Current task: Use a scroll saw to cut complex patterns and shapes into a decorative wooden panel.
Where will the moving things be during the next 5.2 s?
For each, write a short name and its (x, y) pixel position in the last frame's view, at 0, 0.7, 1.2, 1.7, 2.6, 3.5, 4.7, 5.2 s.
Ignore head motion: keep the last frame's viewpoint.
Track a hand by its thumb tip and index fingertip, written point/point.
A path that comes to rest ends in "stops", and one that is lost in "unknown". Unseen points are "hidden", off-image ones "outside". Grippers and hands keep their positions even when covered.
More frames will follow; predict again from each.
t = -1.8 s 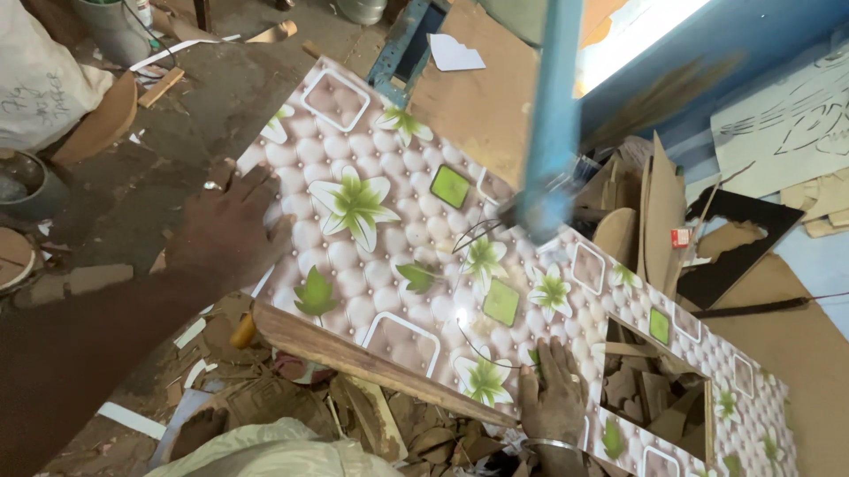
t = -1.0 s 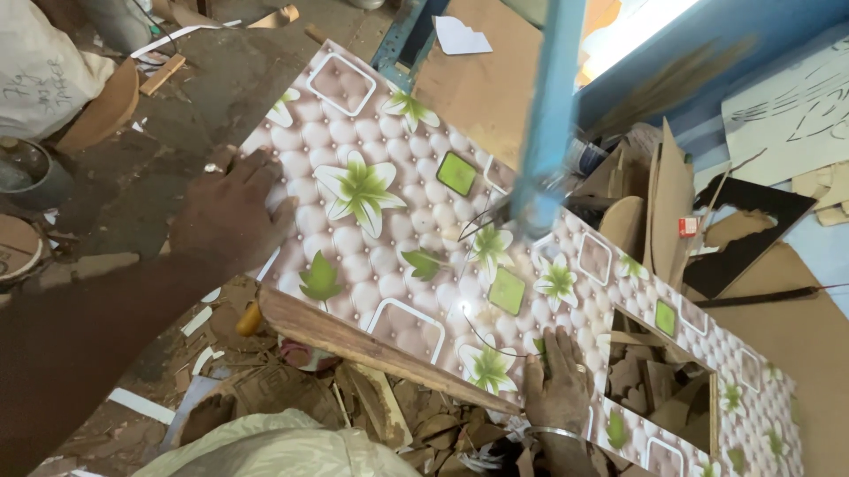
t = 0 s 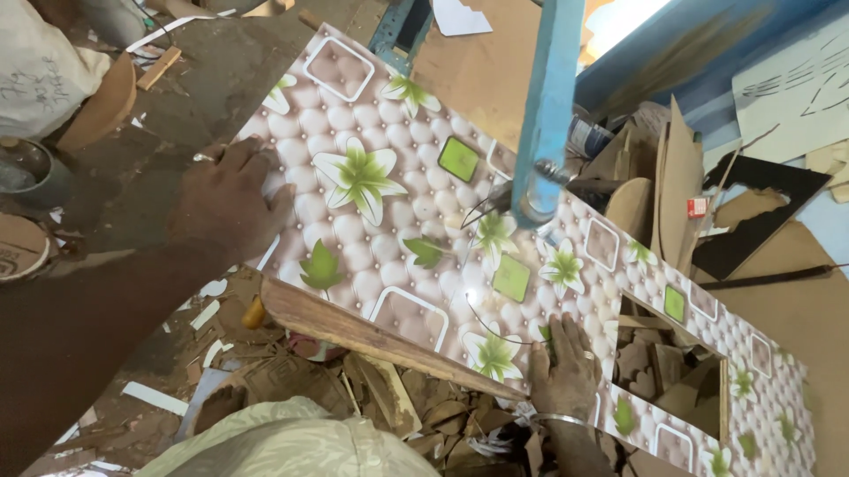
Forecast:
left hand: (289, 193)/(268, 163) (292, 192)/(269, 160) (288, 192)/(266, 159) (289, 187)/(264, 150) (291, 186)/(265, 148) (293, 187)/(266, 153) (293, 184)/(269, 145) (291, 183)/(268, 146)

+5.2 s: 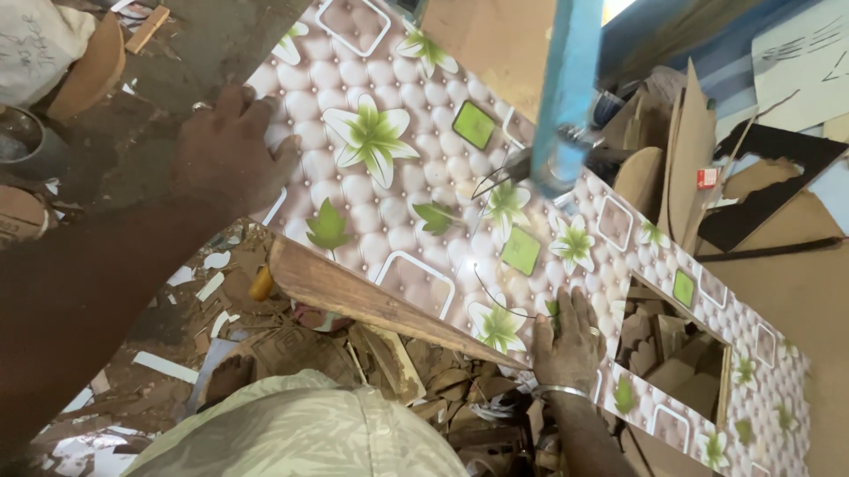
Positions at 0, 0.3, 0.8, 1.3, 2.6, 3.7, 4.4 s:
left hand: (293, 146)/(269, 107) (293, 146)/(267, 107) (296, 147)/(270, 108) (298, 142)/(275, 94) (296, 143)/(271, 94) (307, 164)/(283, 98) (305, 163)/(284, 101)
right hand: (540, 319)/(563, 289) (539, 317)/(563, 289) (539, 319)/(564, 290) (547, 310)/(571, 283) (534, 323)/(560, 295) (534, 335)/(558, 311) (526, 331)/(553, 304)

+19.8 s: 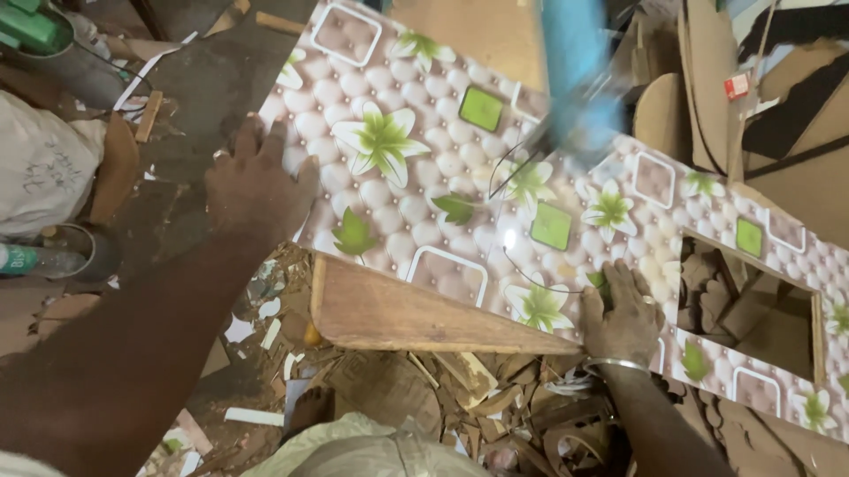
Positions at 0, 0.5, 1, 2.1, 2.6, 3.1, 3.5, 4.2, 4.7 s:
right hand: (590, 290)/(609, 266) (590, 290)/(609, 266) (589, 290)/(608, 265) (581, 305)/(605, 278) stops

